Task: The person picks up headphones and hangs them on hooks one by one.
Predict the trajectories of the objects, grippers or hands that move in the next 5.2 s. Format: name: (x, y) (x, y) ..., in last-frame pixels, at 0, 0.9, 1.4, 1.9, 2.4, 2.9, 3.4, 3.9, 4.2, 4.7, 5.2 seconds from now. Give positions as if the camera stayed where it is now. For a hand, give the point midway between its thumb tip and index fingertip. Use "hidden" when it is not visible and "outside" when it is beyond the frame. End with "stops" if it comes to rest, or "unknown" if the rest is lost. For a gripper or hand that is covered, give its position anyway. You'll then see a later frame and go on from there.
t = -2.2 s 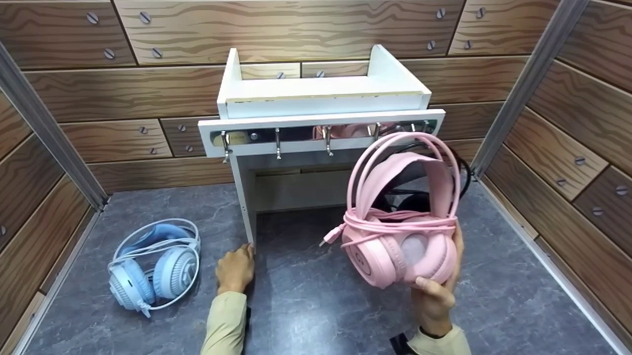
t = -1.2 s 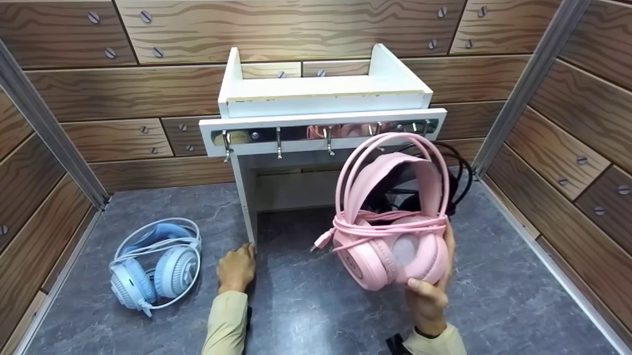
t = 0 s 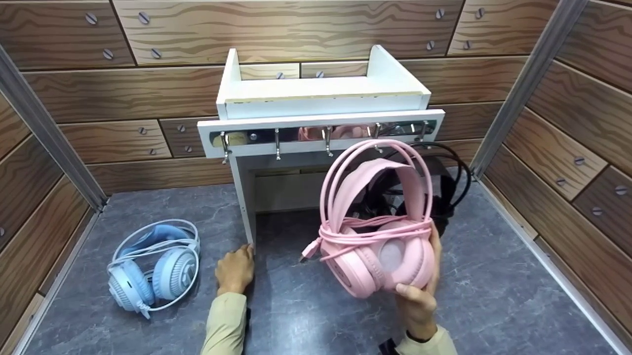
pink headphones: (377, 227) (369, 229) (367, 229) (363, 229) (362, 229) (359, 230) (355, 229) (353, 228) (352, 229) (349, 231) (346, 231)
right hand: (420, 257) (412, 257) (411, 257) (408, 257) (408, 257) (404, 257) (401, 256) (399, 255) (398, 255) (394, 257) (392, 257)

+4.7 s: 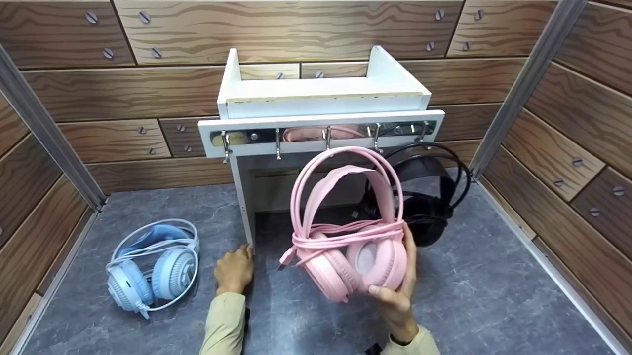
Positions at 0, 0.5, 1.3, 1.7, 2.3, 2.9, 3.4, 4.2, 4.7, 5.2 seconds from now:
pink headphones: (349, 231) (346, 231) (336, 224) (330, 220) (325, 213) (323, 211) (322, 210) stops
left hand: (262, 248) (262, 249) (261, 249) (262, 248) (262, 249) (262, 248) (262, 249) (264, 257) (261, 271) (261, 282)
right hand: (394, 257) (392, 257) (376, 256) (365, 256) (357, 249) (351, 249) (349, 248) (348, 247) (355, 249) (396, 265)

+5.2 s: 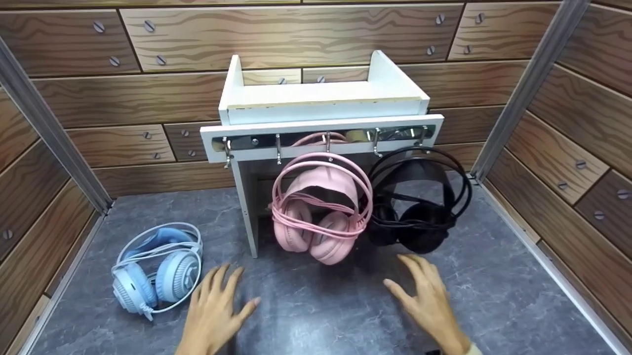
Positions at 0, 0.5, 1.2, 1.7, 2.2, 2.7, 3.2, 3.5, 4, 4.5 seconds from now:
left hand: (263, 285) (248, 298) (226, 290) (217, 288) (212, 284) (205, 282) (198, 282) (195, 280) (186, 281) (179, 278)
right hand: (397, 269) (411, 275) (403, 278) (391, 278) (381, 277) (373, 278) (367, 281) (364, 282) stops

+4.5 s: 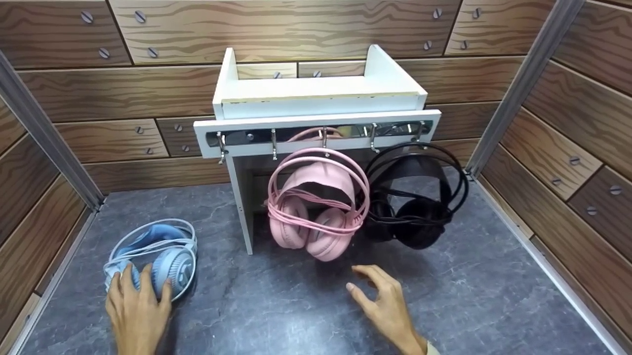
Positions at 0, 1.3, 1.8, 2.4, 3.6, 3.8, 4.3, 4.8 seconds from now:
left hand: (174, 276) (161, 272) (155, 272) (141, 273) (138, 268) (139, 269) (134, 278) (138, 277)

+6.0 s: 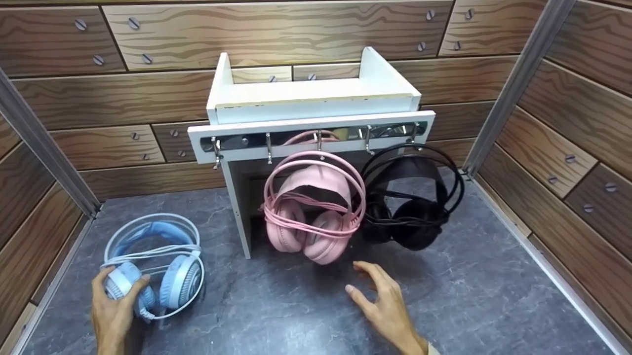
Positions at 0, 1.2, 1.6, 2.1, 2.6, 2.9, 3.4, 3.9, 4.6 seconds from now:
light blue headphones: (152, 267) (137, 258) (137, 257) (137, 256) (135, 255) (135, 255) (138, 253) stops
left hand: (143, 274) (131, 274) (132, 276) (132, 279) (128, 280) (129, 281) stops

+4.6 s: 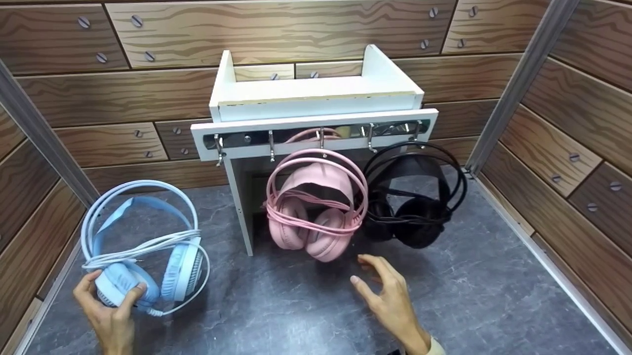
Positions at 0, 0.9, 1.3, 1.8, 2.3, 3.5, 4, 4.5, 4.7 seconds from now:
light blue headphones: (143, 249) (148, 247) (150, 246) (150, 247) (151, 247) (155, 247) (157, 244) stops
left hand: (137, 278) (142, 278) (143, 279) (143, 280) (144, 281) (148, 282) (150, 279) stops

